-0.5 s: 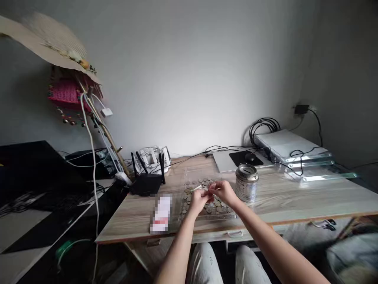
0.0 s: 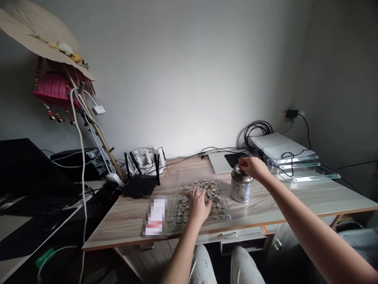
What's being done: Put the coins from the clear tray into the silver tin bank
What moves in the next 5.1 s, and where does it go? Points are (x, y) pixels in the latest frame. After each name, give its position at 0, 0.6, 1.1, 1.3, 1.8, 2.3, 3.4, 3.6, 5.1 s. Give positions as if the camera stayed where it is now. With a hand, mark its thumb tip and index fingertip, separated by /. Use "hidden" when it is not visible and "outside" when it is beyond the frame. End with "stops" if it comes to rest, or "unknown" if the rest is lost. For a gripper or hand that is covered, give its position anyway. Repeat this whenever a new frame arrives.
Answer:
folded blue banknote: hidden hidden hidden hidden hidden (207, 194) (209, 194) (206, 196) (216, 184)
left hand: (210, 199)/(206, 189) (209, 200)/(205, 191) (207, 199)/(203, 191) (206, 199)/(202, 191) (200, 201)/(203, 200) unknown
right hand: (242, 166)/(245, 168) (237, 168)/(240, 169) (240, 172)/(238, 170) (242, 174)/(240, 173) (224, 194)/(218, 190) (210, 195)/(211, 196) (212, 190)/(215, 195) (212, 192)/(214, 192) (215, 183)/(216, 182)

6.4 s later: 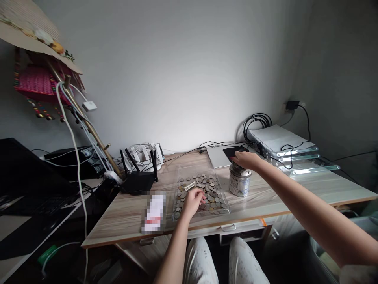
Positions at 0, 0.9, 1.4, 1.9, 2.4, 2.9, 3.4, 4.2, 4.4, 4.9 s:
folded green banknote: (190, 185) (191, 185) (198, 182) (206, 190) (205, 192) (207, 190) (206, 194) (204, 196) (206, 195) (205, 192)
left hand: (203, 192)/(204, 195) (191, 187)/(194, 187) (199, 186)/(200, 187) unknown
right hand: (232, 159)/(236, 159) (246, 167)/(239, 161) (225, 188)/(219, 180) (209, 190)/(212, 194) (209, 192)/(210, 192) (208, 192)/(209, 189) (207, 195)/(208, 196) (209, 196)/(203, 189) (211, 195)/(206, 193) (205, 193)/(205, 189)

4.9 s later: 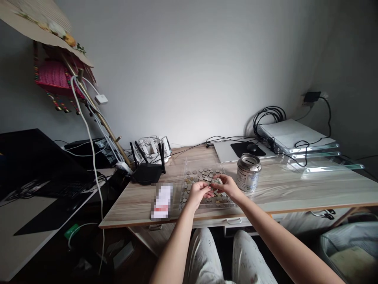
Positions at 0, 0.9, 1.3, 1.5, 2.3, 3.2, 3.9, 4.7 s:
folded green banknote: (211, 185) (248, 159) hidden hidden hidden hidden hidden hidden
small coin: hidden hidden hidden hidden hidden hidden (203, 178) (245, 159)
left hand: (212, 186)/(211, 188) (210, 185)/(210, 186) (209, 184)/(210, 186) (208, 184)/(210, 186) (213, 199)/(211, 190) (206, 196)/(208, 194) (206, 178)/(205, 178) (216, 179)/(215, 182)
right hand: (212, 185)/(212, 182) (251, 158)/(250, 157) (251, 156)/(249, 151) (252, 163)/(248, 159) (217, 197)/(207, 181) (216, 197)/(213, 193) (202, 178)/(205, 178) (245, 159)/(249, 160)

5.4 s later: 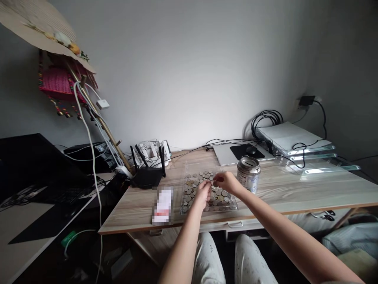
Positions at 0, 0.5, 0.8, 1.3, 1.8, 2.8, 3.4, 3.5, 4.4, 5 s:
small coin: (213, 181) (248, 160) hidden hidden hidden hidden hidden hidden hidden hidden
small coin: hidden hidden hidden (215, 179) (248, 160) hidden hidden hidden hidden hidden
left hand: (211, 182)/(210, 184) (205, 186)/(205, 180) (208, 184)/(210, 182) (206, 182)/(212, 184) (199, 180)/(206, 180) (203, 180)/(211, 183) (203, 179)/(212, 181) (202, 179)/(211, 181) (208, 181)/(214, 182) (204, 196)/(201, 190)
right hand: (217, 181)/(214, 180) (251, 161)/(248, 160) (219, 177)/(217, 177) (217, 178)/(216, 177) (250, 161)/(249, 161) (213, 189)/(212, 188) (246, 159)/(245, 158) (228, 169)/(226, 168) (246, 161)/(246, 160) (208, 198)/(207, 187)

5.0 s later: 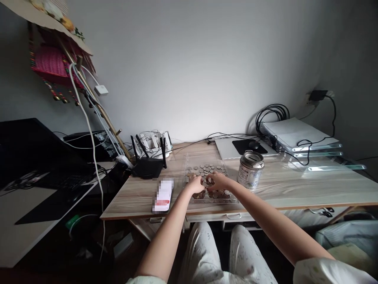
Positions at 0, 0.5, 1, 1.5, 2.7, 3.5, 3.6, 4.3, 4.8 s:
handful of coins: hidden hidden (205, 193) (209, 192) (213, 184) stops
small coin: hidden hidden hidden (218, 180) (250, 153) hidden hidden hidden hidden
small coin: hidden hidden hidden hidden hidden (239, 155) (249, 152) hidden hidden
small coin: hidden hidden hidden hidden hidden hidden hidden (218, 177) (255, 154)
left hand: (205, 188)/(202, 182) (206, 200)/(208, 195) (206, 201)/(209, 196) (214, 193)/(213, 191) (215, 177)/(214, 176) (217, 179)/(219, 178) (218, 179)/(219, 178) (219, 177)/(219, 178) (218, 183)/(218, 178)
right hand: (209, 191)/(207, 180) (216, 200)/(210, 191) (222, 204)/(218, 200) (217, 184)/(217, 181) (252, 153)/(252, 153) (240, 156)/(238, 155) (250, 152)/(250, 151) (218, 178)/(218, 178) (259, 155)/(256, 154)

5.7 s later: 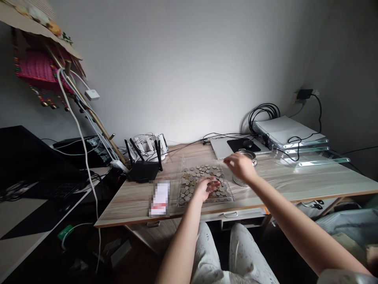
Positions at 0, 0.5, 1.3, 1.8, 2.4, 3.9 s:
small coin: hidden hidden hidden (213, 177) (245, 154) hidden
right hand: (227, 162)/(225, 162) (235, 158)/(231, 155) (247, 153)/(246, 153) (214, 179)/(213, 181) (246, 153)/(246, 153) (219, 177)/(216, 177)

